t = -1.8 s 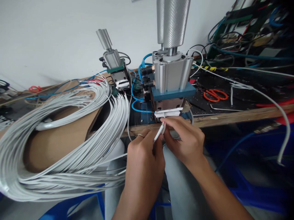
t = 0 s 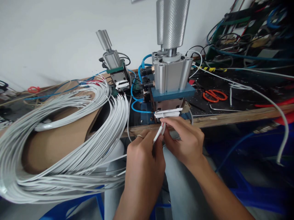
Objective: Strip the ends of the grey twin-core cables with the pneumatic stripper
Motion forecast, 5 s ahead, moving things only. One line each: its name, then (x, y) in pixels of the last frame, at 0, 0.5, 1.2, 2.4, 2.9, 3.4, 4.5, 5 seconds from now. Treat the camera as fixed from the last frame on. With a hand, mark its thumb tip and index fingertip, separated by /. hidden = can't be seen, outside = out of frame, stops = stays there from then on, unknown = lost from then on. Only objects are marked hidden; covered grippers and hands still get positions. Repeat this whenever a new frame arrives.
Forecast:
grey twin-core cable: (164, 130) (163, 130) (174, 159) (158, 195) (158, 203) (160, 204) (159, 197) (161, 197)
grey twin-core cable: (157, 135) (157, 135) (152, 156) (145, 167) stops
left hand: (158, 138)/(167, 138) (158, 138)/(167, 138) (167, 155)/(170, 153) (164, 201)/(164, 195) (156, 197)/(159, 204) (154, 203)/(159, 207) (156, 189)/(152, 201) (159, 193)/(162, 203)
right hand: (165, 126)/(160, 121) (166, 126)/(159, 122) (174, 163)/(169, 160) (163, 190)/(158, 196) unknown

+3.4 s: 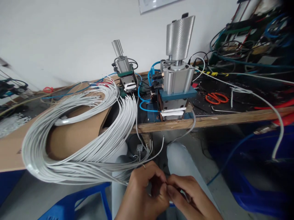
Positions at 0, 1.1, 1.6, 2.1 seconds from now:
grey twin-core cable: (166, 186) (165, 181) (168, 179) (170, 179)
left hand: (162, 186)/(166, 188) (163, 174)/(160, 184) (166, 176)/(168, 185) (168, 177)/(170, 186)
right hand: (167, 187)/(169, 200) (166, 180)/(162, 195) unknown

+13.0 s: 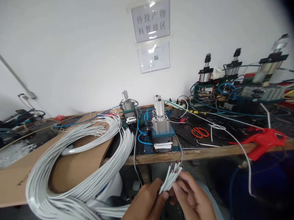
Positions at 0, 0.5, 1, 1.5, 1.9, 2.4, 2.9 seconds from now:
bundle of grey cables: (168, 182) (156, 180) (153, 199) (145, 204) (144, 205) (137, 213) outside
left hand: (168, 191)/(172, 196) (158, 190)/(163, 199) (165, 199)/(161, 211) (160, 202)/(162, 209) (156, 211)/(160, 213) outside outside
right hand: (172, 184)/(169, 179) (173, 192)/(169, 199) unknown

